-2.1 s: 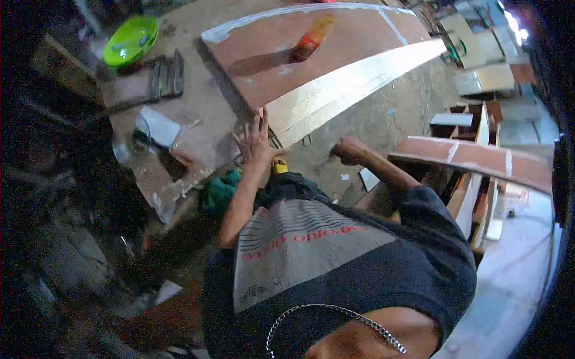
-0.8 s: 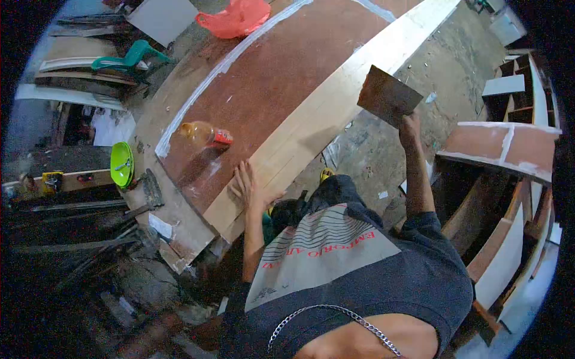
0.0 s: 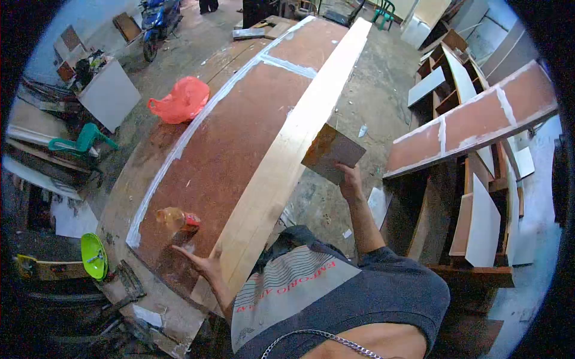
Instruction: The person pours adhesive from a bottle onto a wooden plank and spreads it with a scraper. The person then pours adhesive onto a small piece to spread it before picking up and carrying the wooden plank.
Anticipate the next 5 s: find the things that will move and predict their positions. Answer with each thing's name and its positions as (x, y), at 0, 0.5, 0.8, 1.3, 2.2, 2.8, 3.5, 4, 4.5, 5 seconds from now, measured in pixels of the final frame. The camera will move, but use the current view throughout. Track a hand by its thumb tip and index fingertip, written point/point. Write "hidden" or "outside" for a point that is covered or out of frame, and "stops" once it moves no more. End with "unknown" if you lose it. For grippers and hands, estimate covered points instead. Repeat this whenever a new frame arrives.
plastic adhesive bottle with red label: (178, 220) (182, 205) (213, 235) (260, 198) (313, 172) (311, 178) (318, 179) (320, 179) (324, 178) (322, 170)
flat rectangular scraper with glue-stained edge: (332, 154) (298, 169) (277, 162) (311, 155) (362, 136) (364, 131) (367, 153) (359, 159) (363, 121) (371, 100)
left hand: (222, 242)/(175, 245) (191, 207)/(179, 199) (233, 239)/(212, 228) (283, 205)/(251, 198) (328, 182)/(296, 168) (325, 187)/(293, 171) (334, 187)/(301, 171) (336, 187)/(302, 174) (337, 187)/(305, 171) (338, 182)/(306, 169)
right hand: (336, 164)/(338, 154) (306, 185)/(302, 171) (286, 181)/(286, 164) (310, 164)/(306, 157) (361, 146)/(364, 134) (376, 148)/(375, 128) (370, 154)/(362, 149) (366, 157)/(356, 152) (370, 142)/(373, 124) (377, 119)/(377, 101)

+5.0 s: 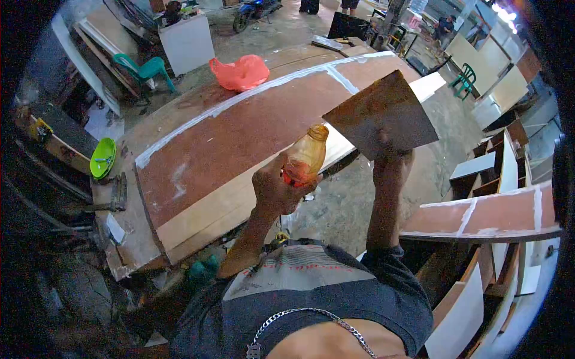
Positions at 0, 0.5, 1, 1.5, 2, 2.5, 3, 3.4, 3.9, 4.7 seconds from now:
plastic adhesive bottle with red label: (305, 157) (303, 156) (303, 158) (300, 164) (301, 162) (302, 163) (304, 167) (300, 166) (306, 170) (301, 168)
flat rectangular scraper with glue-stained edge: (383, 117) (375, 123) (361, 147) (355, 156) (373, 129) (362, 148) (367, 151) (374, 156) (366, 158) (377, 150)
left hand: (320, 180)/(297, 157) (315, 177)/(291, 155) (316, 178)/(293, 152) (314, 194)/(291, 154) (315, 187)/(294, 154) stops
right hand: (381, 136)/(390, 122) (369, 145)/(382, 129) (361, 153)/(360, 146) (353, 155)/(352, 149) (367, 150)/(383, 135) (355, 154)/(358, 148) (358, 156)/(361, 150) (365, 163)/(375, 152) (367, 156)/(361, 149) (369, 148)/(372, 140)

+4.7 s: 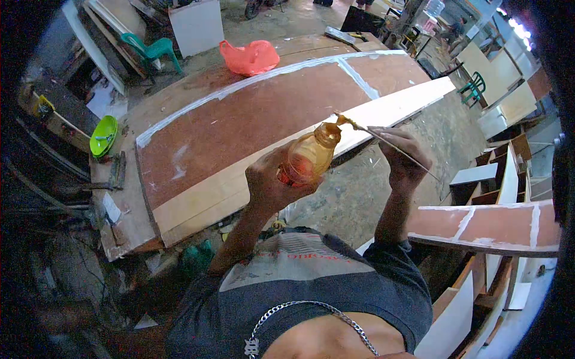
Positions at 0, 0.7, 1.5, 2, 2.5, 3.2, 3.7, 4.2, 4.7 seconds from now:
plastic adhesive bottle with red label: (308, 157) (287, 154) (265, 144) (194, 153) (118, 234) (114, 218) (94, 223) stops
flat rectangular scraper with glue-stained edge: (389, 145) (371, 144) (395, 99) (356, 118) (286, 143) (159, 201) (123, 210) (115, 214) (115, 222)
left hand: (319, 179)/(299, 142) (308, 178)/(276, 143) (287, 158)/(265, 139) (210, 151)/(190, 145) (128, 221)/(114, 232) (127, 210)/(115, 207) (107, 239)/(98, 237) (114, 239)/(117, 242) (115, 237)/(118, 239)
right hand: (381, 142)/(384, 135) (380, 146)/(378, 136) (409, 118)/(405, 105) (378, 132)/(366, 123) (298, 156)/(296, 147) (162, 205)/(168, 194) (126, 219)/(131, 208) (122, 213)/(130, 200) (113, 216)/(118, 188)

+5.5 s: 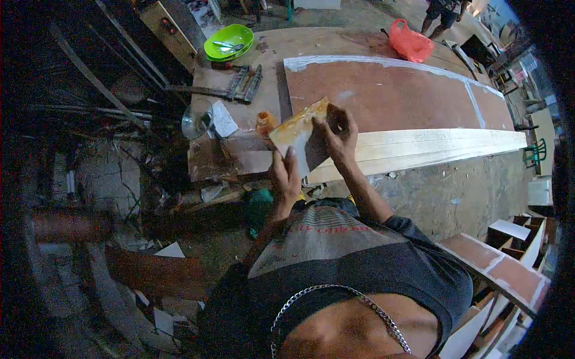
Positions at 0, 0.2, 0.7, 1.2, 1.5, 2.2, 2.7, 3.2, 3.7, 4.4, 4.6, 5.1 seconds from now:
flat rectangular scraper with glue-stained edge: (301, 135) (298, 135) (300, 136) (289, 128) (295, 128) (323, 143) (313, 143) (294, 134) (302, 126) (300, 129) (299, 129) (300, 123)
left hand: (292, 149)/(286, 139) (290, 150)/(280, 135) (299, 153)/(285, 140) (283, 147)/(271, 134) (290, 150)/(279, 135) (318, 158)/(315, 156) (304, 150)/(301, 148) (278, 148)/(276, 140) (294, 151)/(288, 141) (284, 140)/(274, 132) (285, 139)/(280, 131) (290, 138)/(283, 128)
right hand: (313, 121)/(328, 106) (305, 127)/(322, 103) (307, 127)/(323, 107) (323, 118)/(332, 106) (303, 128)/(307, 126) (322, 139)/(327, 140) (319, 136)/(324, 134) (330, 135)/(332, 132) (309, 129)/(313, 114) (316, 130)/(320, 123) (316, 134)/(319, 127) (314, 122)/(321, 109)

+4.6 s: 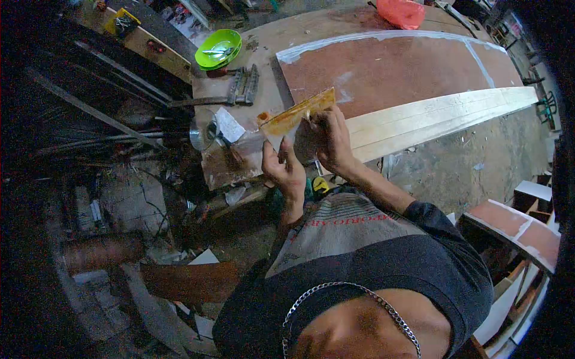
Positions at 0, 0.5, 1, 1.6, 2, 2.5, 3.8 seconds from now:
flat rectangular scraper with glue-stained edge: (299, 124) (298, 118) (294, 120) (292, 118) (294, 117) (288, 125) (298, 107)
left hand: (286, 137)/(280, 130) (291, 136)/(283, 126) (288, 137)/(283, 133) (287, 133)/(276, 127) (292, 150)/(267, 131) (273, 136)/(266, 136) (279, 110)/(271, 111)
right hand: (317, 126)/(319, 119) (312, 115)/(317, 100) (304, 110)/(309, 105) (302, 114)/(307, 105) (298, 119)/(306, 105) (303, 136)/(305, 111) (315, 103)/(313, 106)

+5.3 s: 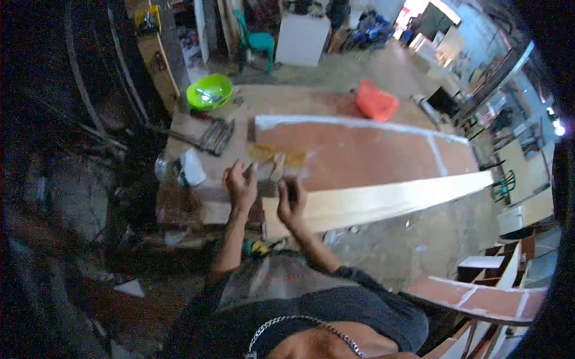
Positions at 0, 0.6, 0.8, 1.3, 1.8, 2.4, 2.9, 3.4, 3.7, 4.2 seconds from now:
flat rectangular scraper with glue-stained edge: (276, 168) (283, 177) (292, 173) (282, 150) (231, 113) (240, 135) (272, 152) (271, 163) (282, 171) (287, 175)
left hand: (256, 164)/(246, 167) (268, 165)/(258, 153) (272, 162)/(265, 154) (264, 131)/(257, 128) (206, 105)/(206, 108) (212, 136)/(215, 141) (251, 156)/(250, 154) (255, 172)/(253, 167) (264, 177)/(257, 171) (271, 180)/(264, 172)
right hand: (283, 183)/(282, 182) (296, 176)/(298, 174) (284, 182)/(293, 167) (284, 176)/(286, 176) (361, 218)/(361, 215) (371, 287)/(381, 286) (375, 224)/(384, 217) (287, 168)/(283, 145) (295, 164)/(291, 153) (294, 176)/(299, 161)

